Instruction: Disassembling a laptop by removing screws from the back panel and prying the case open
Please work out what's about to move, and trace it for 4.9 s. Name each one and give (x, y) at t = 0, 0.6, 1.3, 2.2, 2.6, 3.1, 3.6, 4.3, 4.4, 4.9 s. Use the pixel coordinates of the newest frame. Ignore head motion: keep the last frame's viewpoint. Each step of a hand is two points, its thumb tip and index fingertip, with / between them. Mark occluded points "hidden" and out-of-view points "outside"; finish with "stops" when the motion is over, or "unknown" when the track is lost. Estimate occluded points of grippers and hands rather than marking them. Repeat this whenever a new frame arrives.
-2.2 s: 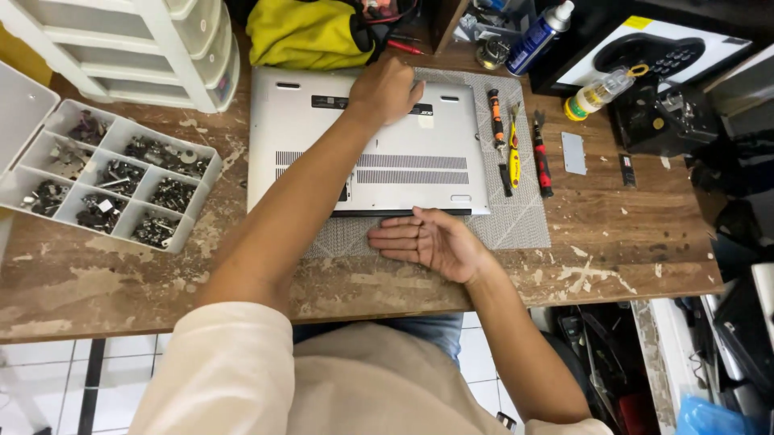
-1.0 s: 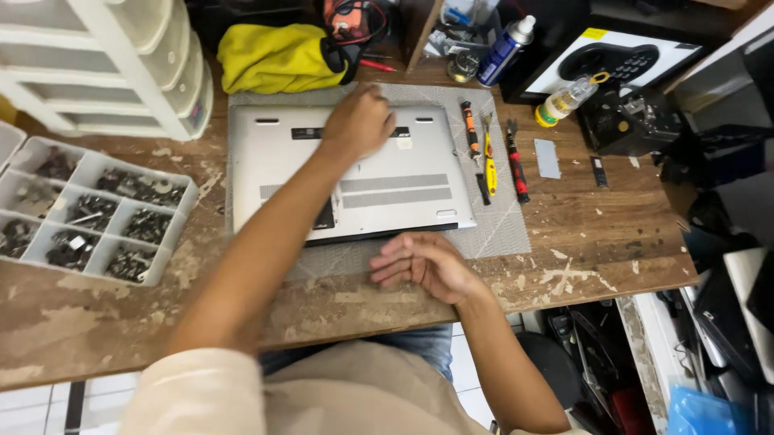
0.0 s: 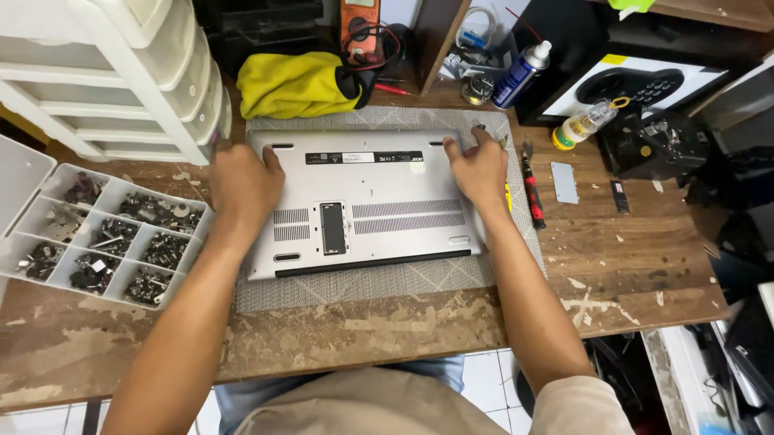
silver Acer laptop: (363, 197) (363, 195) (361, 187) (382, 219) (389, 230) (356, 254) (319, 277) (318, 279) (324, 276) (336, 276)
left hand: (269, 152)/(251, 162) (262, 154)/(247, 157) (218, 95)/(243, 118) (257, 127)/(262, 137) (256, 128)/(257, 135) (193, 214)/(207, 170) (183, 215)/(211, 241) (191, 211)/(225, 234) (194, 206)/(217, 240) (200, 204)/(219, 232)
right hand: (446, 142)/(469, 133) (453, 137)/(471, 132) (467, 113)/(473, 124) (578, 198)/(555, 172) (601, 232)/(575, 196) (588, 136)/(575, 147) (261, 226)/(252, 218) (220, 218)/(243, 229) (223, 213)/(240, 226) (239, 212)/(251, 199)

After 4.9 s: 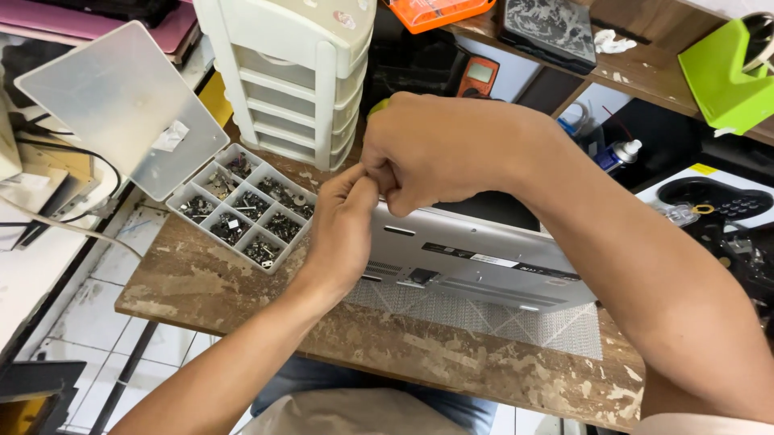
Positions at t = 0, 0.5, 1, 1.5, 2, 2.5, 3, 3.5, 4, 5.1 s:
silver Acer laptop: (467, 262) (477, 265) (493, 266) (505, 267) (506, 271) (495, 269) (502, 267) (508, 266) stops
left hand: (375, 186)/(381, 210) (377, 184)/(365, 213) (372, 182)/(364, 206) (370, 186)/(369, 197) (353, 183)/(354, 194) (324, 184)/(320, 181) (498, 262)/(511, 244) (679, 266)/(673, 272) (676, 255)/(663, 262) (661, 276)/(670, 256)
right hand: (407, 197)/(429, 187) (465, 208)/(468, 215) (546, 228)/(551, 234) (620, 245)/(621, 251) (660, 258)/(662, 258) (699, 269)/(700, 275) (685, 273)/(694, 270) (700, 265)/(705, 272) (681, 283)/(731, 274) (674, 265)/(683, 264)

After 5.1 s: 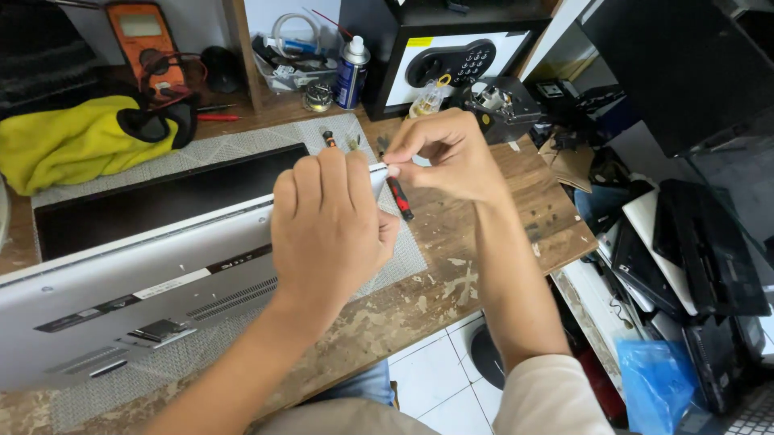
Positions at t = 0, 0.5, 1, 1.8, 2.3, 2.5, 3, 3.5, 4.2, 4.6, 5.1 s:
silver Acer laptop: (181, 297) (191, 296) (187, 295) (181, 294) (181, 289) (180, 286) (165, 312) (166, 300) (175, 293) (162, 254) (156, 270)
left hand: (359, 200)/(351, 177) (370, 203)/(351, 184) (384, 181)/(347, 180) (361, 185)/(352, 182) (347, 193)/(359, 187) (344, 187)/(356, 191) (331, 240)/(306, 194) (247, 292)/(239, 251) outside outside outside
right hand: (384, 173)/(389, 169) (374, 200)/(392, 203) (371, 225)/(381, 229) (370, 249)/(362, 248) (362, 258)/(361, 254) (363, 258)/(367, 257) (366, 247)/(364, 234) (368, 212)/(382, 171) (357, 201)/(382, 179) (349, 173)/(374, 154) (356, 169)/(377, 167)

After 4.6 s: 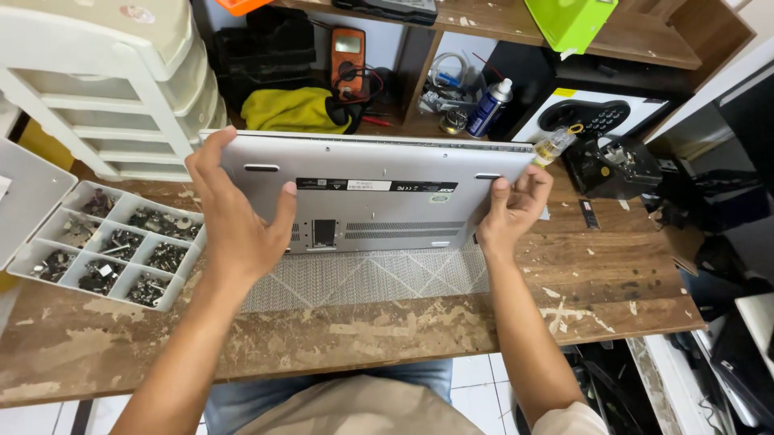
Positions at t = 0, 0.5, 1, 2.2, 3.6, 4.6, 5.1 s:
silver Acer laptop: (368, 202) (368, 210) (364, 212) (353, 208) (285, 204) (306, 209) (290, 211)
left hand: (286, 183)/(229, 133) (300, 179)/(292, 147) (295, 180)/(282, 153) (330, 192)/(302, 142) (322, 164)/(322, 145) (222, 231)/(228, 222) (175, 155)/(182, 141)
right hand: (505, 181)/(526, 172) (521, 177)/(533, 181) (521, 182)/(533, 180) (544, 163)/(550, 169) (208, 125)/(208, 142) (244, 148)/(237, 145) (236, 150)/(232, 148)

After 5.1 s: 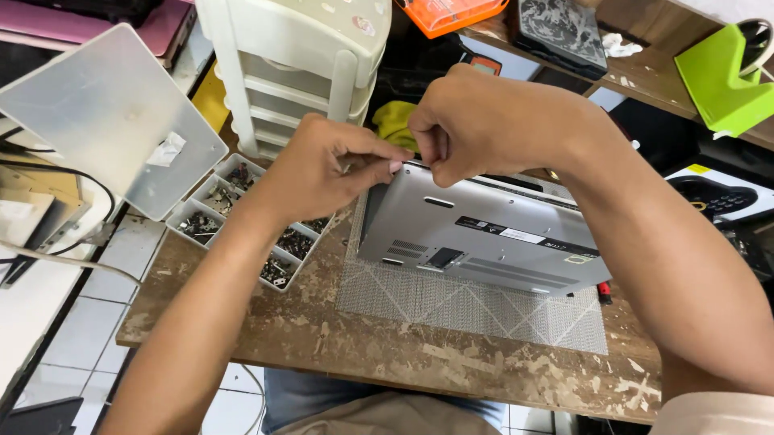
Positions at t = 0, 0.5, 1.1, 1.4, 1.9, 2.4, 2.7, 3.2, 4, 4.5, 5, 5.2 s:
silver Acer laptop: (493, 244) (492, 244) (496, 244) (495, 246) (490, 246) (492, 245) (494, 250) (496, 245) (499, 244) (521, 243) stops
left hand: (402, 167)/(413, 157) (399, 172)/(408, 163) (385, 211)/(392, 203) (377, 220)/(384, 212) (373, 232)/(379, 223) (366, 241)/(373, 233) (357, 250)/(368, 233) (353, 258)/(363, 242) (349, 263)/(369, 232) (375, 266)/(391, 189) (421, 215)/(410, 177) (402, 216)/(386, 193)
right hand: (446, 173)/(443, 170) (444, 169)/(441, 166) (450, 164)/(447, 164) (446, 162)/(450, 165) (429, 171)/(404, 178) (395, 182)/(405, 166) (396, 196)/(407, 182) (397, 181)/(410, 170) (394, 184)/(405, 172) (505, 201)/(510, 191) (664, 259)/(713, 236) (669, 262)/(675, 257)

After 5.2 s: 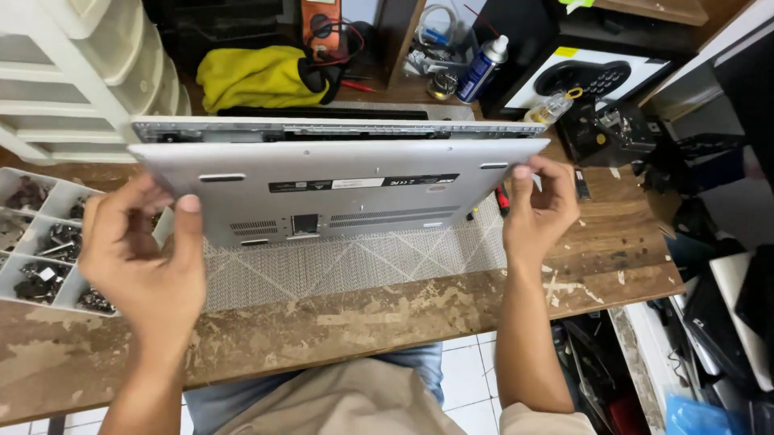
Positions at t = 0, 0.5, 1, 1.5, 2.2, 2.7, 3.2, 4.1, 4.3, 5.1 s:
silver Acer laptop: (353, 197) (353, 202) (354, 199) (348, 195) (341, 168) (330, 157) (328, 167) (333, 201) (331, 199) (329, 193)
left hand: (186, 200)/(150, 177) (174, 189)/(161, 197) (172, 186)/(158, 206) (176, 169)/(160, 191) (183, 111)/(166, 148) (202, 88)/(190, 114) (213, 102)/(199, 132) (220, 161)/(201, 190) (216, 165)/(205, 195) (207, 156)/(195, 170)
right hand: (521, 167)/(529, 159) (520, 150)/(514, 165) (522, 148)/(517, 169) (522, 144)/(515, 169) (495, 104)/(496, 140) (447, 84)/(458, 124) (423, 98)/(429, 117) (409, 108)/(424, 131) (408, 111)/(423, 135) (412, 105)/(426, 124)

